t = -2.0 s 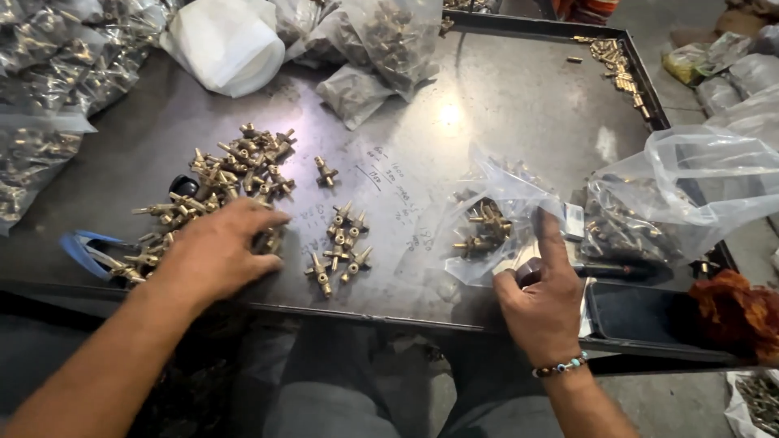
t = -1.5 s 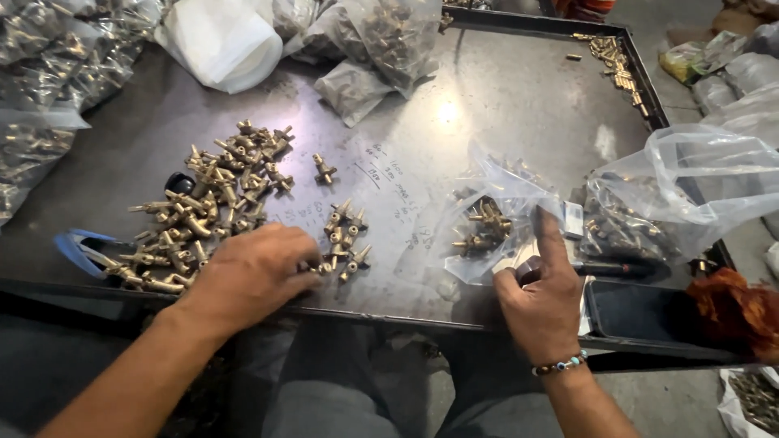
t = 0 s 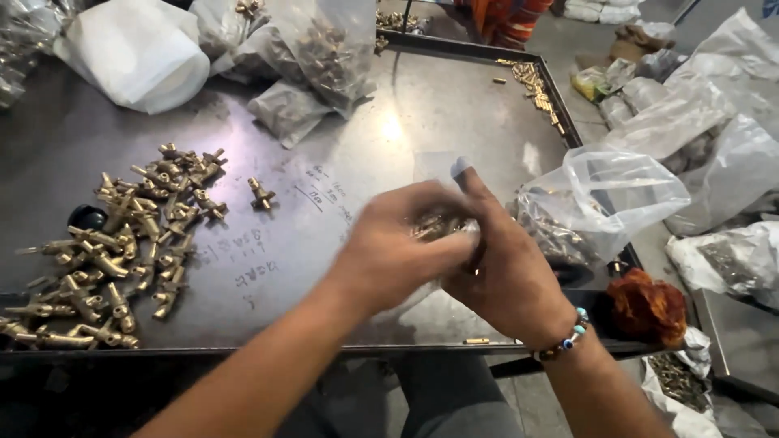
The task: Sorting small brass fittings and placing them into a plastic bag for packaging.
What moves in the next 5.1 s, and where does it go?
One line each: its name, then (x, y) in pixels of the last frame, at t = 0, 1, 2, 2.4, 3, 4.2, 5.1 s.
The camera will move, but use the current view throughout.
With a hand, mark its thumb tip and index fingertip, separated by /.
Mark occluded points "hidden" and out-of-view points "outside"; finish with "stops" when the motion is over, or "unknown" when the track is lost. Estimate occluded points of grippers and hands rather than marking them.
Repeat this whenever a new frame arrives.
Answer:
clear plastic bag of brass fittings: (448, 231) (418, 250) (420, 245) (423, 246) (422, 246) (418, 241) (429, 220)
handful of brass fittings: hidden (186, 251) (255, 274) (279, 279) (279, 279) (313, 253) hidden
left hand: (467, 240)/(472, 215) (204, 278)/(210, 231) (225, 298)/(220, 243) (244, 258)/(242, 220) (220, 287)/(210, 272) (327, 262)/(321, 237) (414, 181)/(391, 191)
right hand: (451, 271)/(471, 166) (425, 293)/(455, 226) (431, 290)/(458, 224) (435, 290)/(462, 223) (433, 289)/(458, 222) (448, 268)/(467, 189) (459, 218)/(464, 168)

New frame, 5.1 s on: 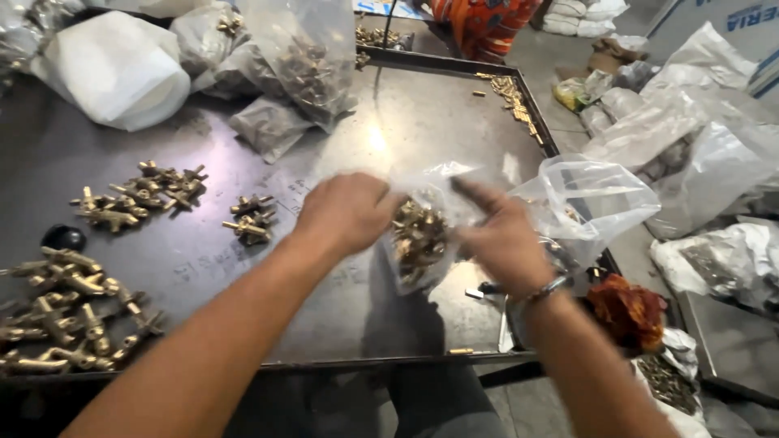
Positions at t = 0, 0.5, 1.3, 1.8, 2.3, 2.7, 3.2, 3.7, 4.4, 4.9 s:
clear plastic bag of brass fittings: (420, 234) (422, 274) (418, 277) (418, 278) (424, 276) (425, 261) (439, 256) (391, 251) (407, 270) (409, 270)
handful of brass fittings: (250, 219) (250, 219) (266, 241) (271, 243) (297, 237) (306, 249) (438, 224) hidden hidden hidden
handful of brass fittings: (144, 195) (117, 197) (81, 215) (81, 215) (81, 215) (81, 215) (81, 215) (81, 215) (157, 206) (263, 271)
left hand: (404, 196)/(382, 205) (202, 204)/(182, 174) (232, 260)/(244, 214) (215, 255)/(220, 226) (315, 264)/(311, 226) (324, 259)/(329, 245) (452, 210)/(443, 202) (347, 228)/(313, 237) (178, 240)/(184, 183) (191, 288)/(200, 244)
right hand: (450, 232)/(454, 181) (446, 283)/(457, 236) (434, 294)/(441, 242) (427, 291)/(437, 244) (453, 293)/(462, 240) (472, 287)/(476, 202) (455, 288)/(465, 196) (454, 249)/(462, 168) (435, 306)/(445, 273) (437, 306)/(444, 275)

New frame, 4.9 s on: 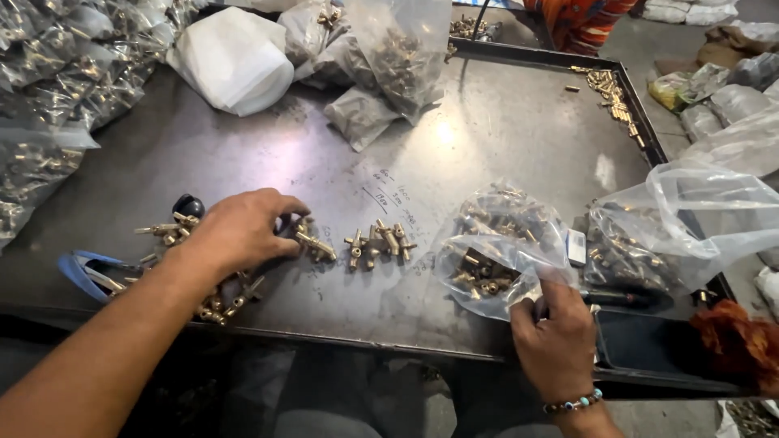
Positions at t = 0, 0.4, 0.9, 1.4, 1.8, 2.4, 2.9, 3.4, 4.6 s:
clear plastic bag of brass fittings: (497, 262) (496, 263) (499, 262) (496, 263) (500, 251) (520, 242) (499, 259) stops
handful of brass fittings: (359, 243) (367, 245) (376, 245) (392, 245) (399, 246) (517, 229) hidden hidden hidden
handful of brass fittings: hidden hidden hidden hidden hidden hidden (217, 270) (324, 276) (369, 274)
left hand: (295, 250)/(305, 212) (293, 243)/(280, 207) (341, 249)/(346, 221) (412, 283)/(408, 210) (419, 262)/(405, 241) (530, 227)/(548, 190) (243, 298)/(219, 246) (313, 302)/(306, 229) (353, 273)/(353, 247)
right hand: (523, 301)/(535, 270) (522, 298)/(532, 267) (525, 300)/(535, 268) (523, 298)/(534, 263) (547, 284)/(562, 214) (555, 268)/(570, 184) (521, 291)/(558, 229) stops

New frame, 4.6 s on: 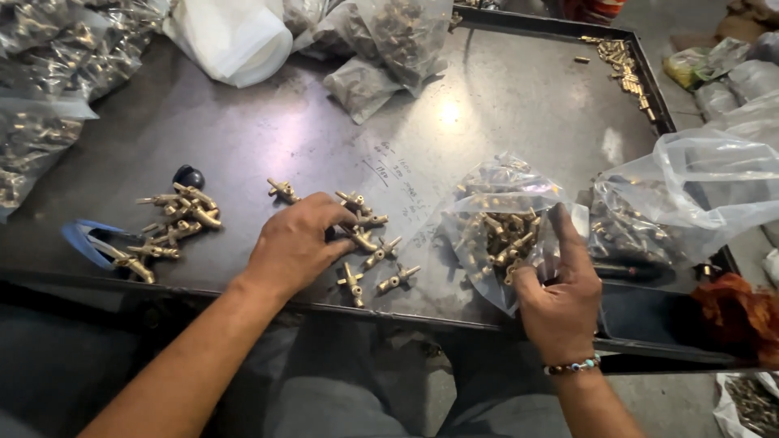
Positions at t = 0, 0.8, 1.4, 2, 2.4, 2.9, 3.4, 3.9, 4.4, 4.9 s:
clear plastic bag of brass fittings: (505, 237) (505, 238) (508, 234) (507, 231) (505, 232) (509, 237) (504, 238) (537, 229) (507, 232) (506, 224)
handful of brass fittings: (371, 249) (376, 267) (399, 256) (420, 251) (405, 257) (433, 272) (419, 263) (532, 220) hidden hidden
left hand: (355, 247)/(355, 221) (348, 226)/(345, 212) (386, 284)/(385, 206) (430, 275)/(428, 240) (440, 285)/(437, 224) (454, 279)/(445, 256) (432, 279)/(428, 256) (557, 233)/(560, 196) (477, 199)/(454, 195) (439, 120)/(404, 146)
right hand: (523, 266)/(561, 208) (527, 265)/(559, 208) (531, 265)/(563, 208) (543, 261)/(576, 192) (536, 259)/(569, 192) (550, 257)/(567, 193) (544, 271)/(571, 208) (527, 266)/(568, 183) (537, 275)/(615, 241) (662, 164)/(673, 119)

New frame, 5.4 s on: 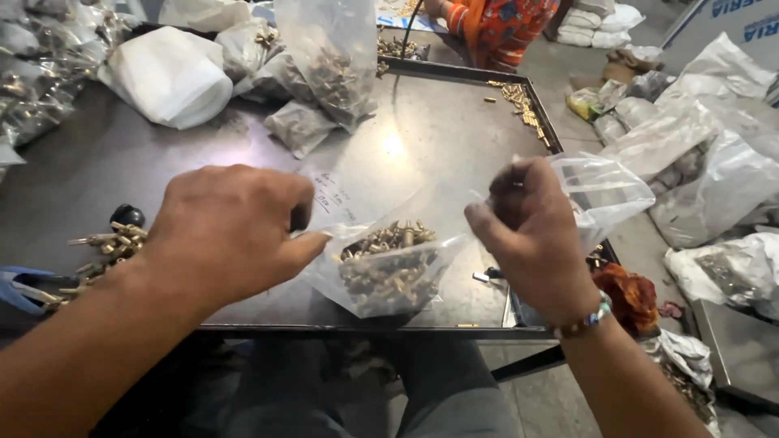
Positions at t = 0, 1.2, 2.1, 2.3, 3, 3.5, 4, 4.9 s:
clear plastic bag of brass fittings: (389, 258) (371, 280) (376, 261) (377, 275) (375, 274) (370, 265) (371, 269) (364, 257)
left hand: (323, 240)/(292, 229) (288, 220)/(273, 231) (275, 220)/(255, 218) (257, 201)/(233, 218) (314, 281)/(323, 224) (257, 219)/(246, 216) (278, 244)/(289, 207) (299, 169)/(309, 182)
right hand: (475, 207)/(496, 183) (515, 246)/(502, 246) (519, 226)/(519, 222) (514, 206)/(515, 197) (452, 242)/(444, 210) (478, 229)/(479, 200) (460, 245)/(477, 191) (442, 190)/(425, 200)

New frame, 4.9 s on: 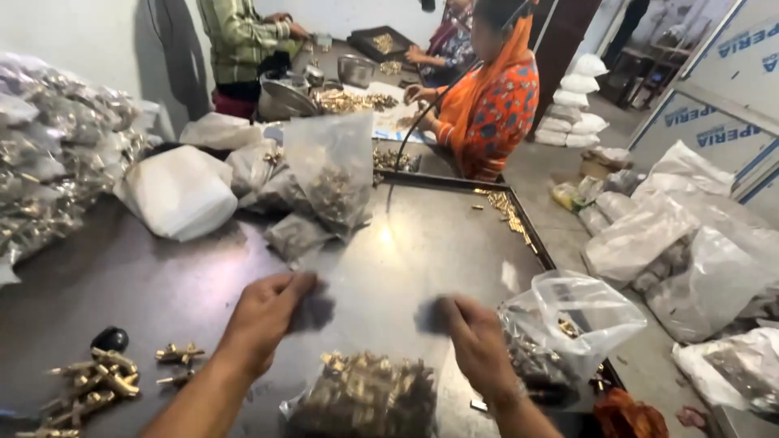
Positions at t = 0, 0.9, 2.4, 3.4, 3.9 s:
clear plastic bag of brass fittings: (368, 371) (365, 388) (368, 391) stops
left hand: (307, 280)/(316, 292) (300, 353)/(299, 355) (291, 350)/(308, 348) (320, 378)/(330, 324) (308, 369)/(320, 330)
right hand: (444, 301)/(428, 310) (475, 355)/(445, 355) (453, 371)/(423, 371) (430, 387)/(415, 353) (433, 373)/(429, 321)

